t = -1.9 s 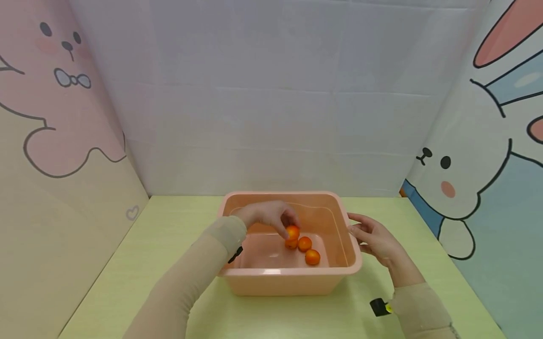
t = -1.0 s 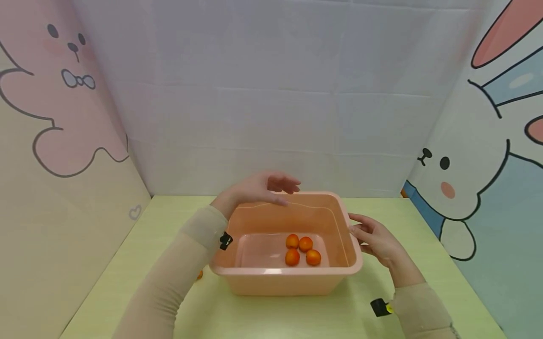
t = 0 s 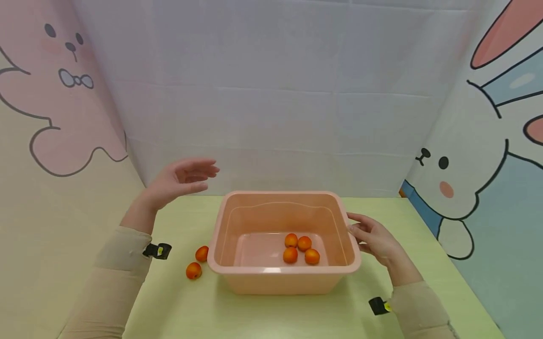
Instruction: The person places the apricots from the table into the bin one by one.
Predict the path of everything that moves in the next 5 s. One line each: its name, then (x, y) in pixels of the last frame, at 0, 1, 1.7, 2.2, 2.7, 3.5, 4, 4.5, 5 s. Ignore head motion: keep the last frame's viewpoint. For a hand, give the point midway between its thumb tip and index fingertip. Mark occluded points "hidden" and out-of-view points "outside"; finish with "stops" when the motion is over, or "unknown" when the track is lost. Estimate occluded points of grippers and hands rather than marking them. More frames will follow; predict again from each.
orange apricot: (193, 271) (193, 271) (193, 271) (193, 271) (193, 271) (193, 271) (186, 249) (188, 220) (200, 196)
left hand: (210, 175) (186, 230) (189, 253) (194, 259) (195, 263) (194, 270) (188, 248) (189, 220) (201, 197)

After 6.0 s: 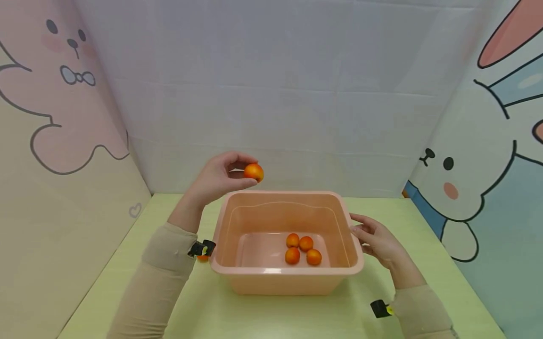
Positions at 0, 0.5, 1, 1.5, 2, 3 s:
orange apricot: (254, 172) (273, 184) (277, 196) (278, 209) (275, 216) (280, 252)
left hand: (254, 173) (274, 184) (277, 197) (279, 210) (277, 217) (270, 188)

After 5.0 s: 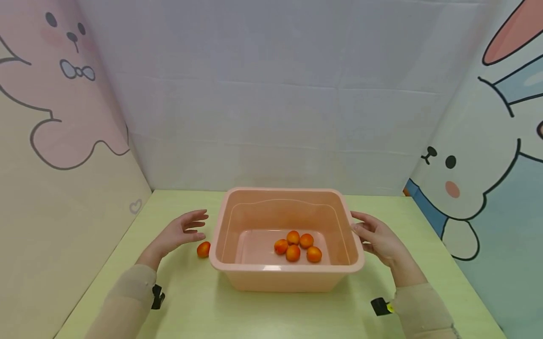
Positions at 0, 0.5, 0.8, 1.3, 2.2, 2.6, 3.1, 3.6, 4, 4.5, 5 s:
orange apricot: (204, 250) (204, 250) (204, 250) (204, 249) (202, 245) (197, 231) (196, 197) (222, 171) (245, 162) (279, 166) (303, 194)
left hand: (204, 223) (207, 236) (207, 238) (207, 244) (203, 245) (197, 231) (196, 198) (222, 172) (246, 162) (280, 167) (303, 195)

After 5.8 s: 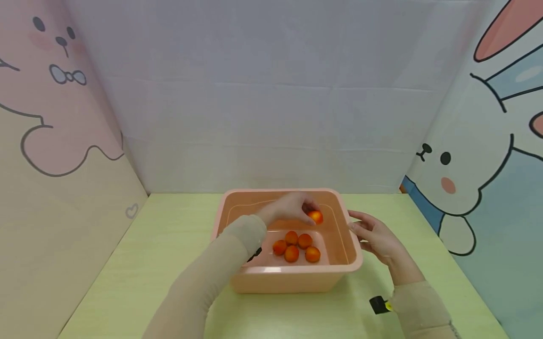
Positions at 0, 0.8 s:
orange apricot: (315, 218) (314, 235)
left hand: (317, 219) (321, 205)

